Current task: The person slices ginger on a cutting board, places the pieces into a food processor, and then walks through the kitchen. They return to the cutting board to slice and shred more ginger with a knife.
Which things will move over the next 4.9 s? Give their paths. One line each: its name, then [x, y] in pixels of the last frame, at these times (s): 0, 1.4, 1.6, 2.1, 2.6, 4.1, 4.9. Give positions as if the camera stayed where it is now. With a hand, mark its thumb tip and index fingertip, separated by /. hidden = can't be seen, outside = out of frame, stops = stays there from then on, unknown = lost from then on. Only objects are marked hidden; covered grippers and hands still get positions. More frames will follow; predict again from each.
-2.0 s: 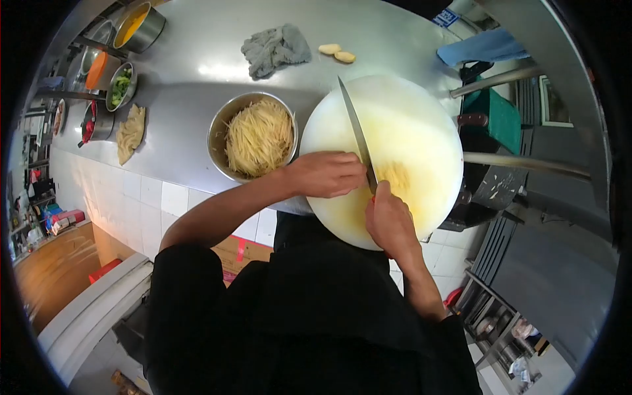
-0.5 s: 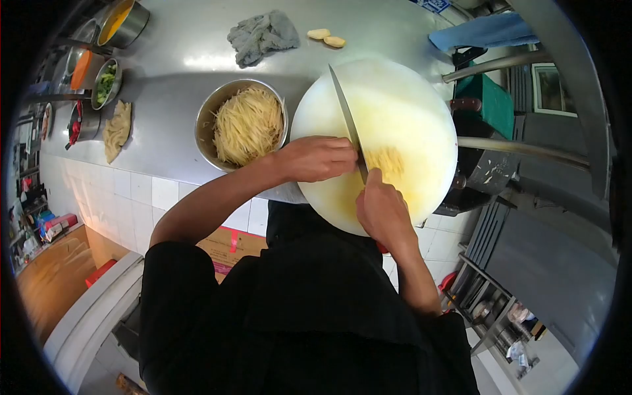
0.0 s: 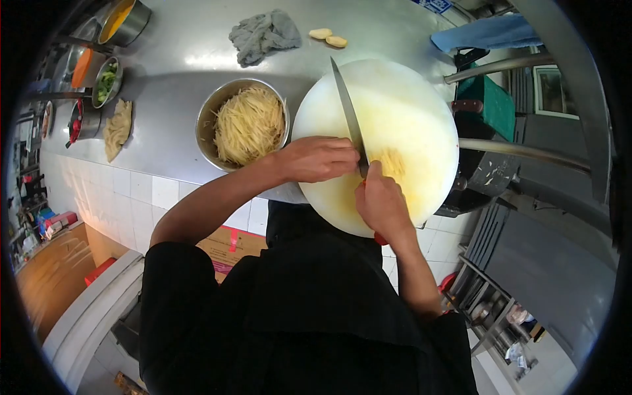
right hand: [365, 188]/[374, 181] [361, 190]/[369, 183] [362, 189]/[370, 183] [364, 187]/[373, 182] [367, 193]/[375, 188] [365, 195]/[372, 192] [362, 201]/[370, 194]

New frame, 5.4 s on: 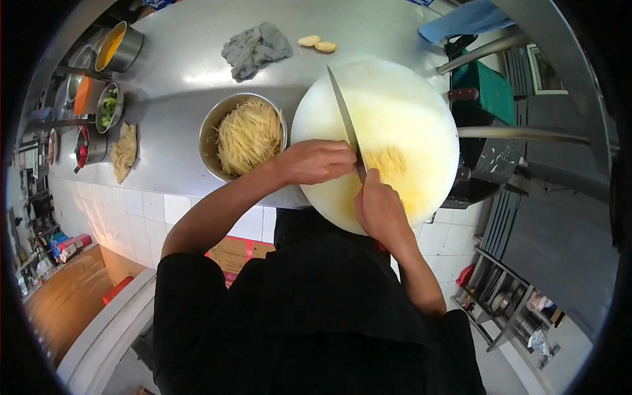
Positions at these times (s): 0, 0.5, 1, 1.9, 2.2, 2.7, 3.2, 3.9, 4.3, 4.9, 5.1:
red-handled chef's knife: [354, 141] [357, 142] [356, 149] [356, 144] [353, 140] [354, 142] [354, 135] [355, 138] [371, 144] [398, 138] [392, 151]
pile of sliced ginger: [385, 161] [385, 161] [385, 161] [385, 161] [385, 161] [385, 161] [385, 161] [385, 161] [385, 161] [417, 155] [415, 160]
left hand: [337, 174]/[346, 169] [339, 172]/[346, 167] [338, 171]/[347, 168] [336, 170]/[341, 166] [338, 170]/[342, 167] [339, 171]/[341, 166] [336, 172]/[343, 166] [336, 172]/[343, 166] [339, 169]/[342, 165] [410, 207]/[414, 206] [520, 233]/[521, 232]
right hand: [363, 197]/[371, 191] [368, 190]/[376, 186] [366, 203]/[373, 196] [365, 196]/[374, 189] [361, 196]/[370, 189] [361, 194]/[370, 186] [360, 187]/[370, 179] [361, 189]/[371, 182] [383, 193]/[392, 188] [425, 184]/[438, 172] [420, 193]/[431, 182]

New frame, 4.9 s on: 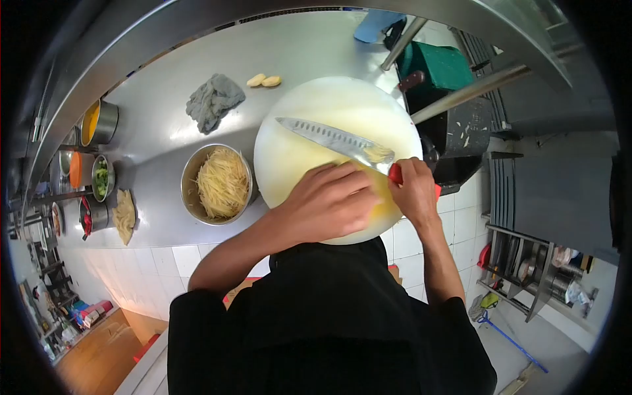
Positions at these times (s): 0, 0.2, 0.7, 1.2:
red-handled chef's knife: [351, 145] [345, 159] [379, 179] [307, 187]
pile of sliced ginger: [378, 154] [382, 160] [391, 176] hidden
left hand: [364, 205]/[365, 203] [491, 194]/[492, 192] [400, 143]/[414, 114] [369, 211]/[356, 159]
right hand: [391, 179]/[398, 164] [386, 189]/[393, 175] [410, 194]/[414, 188] [374, 179]/[374, 167]

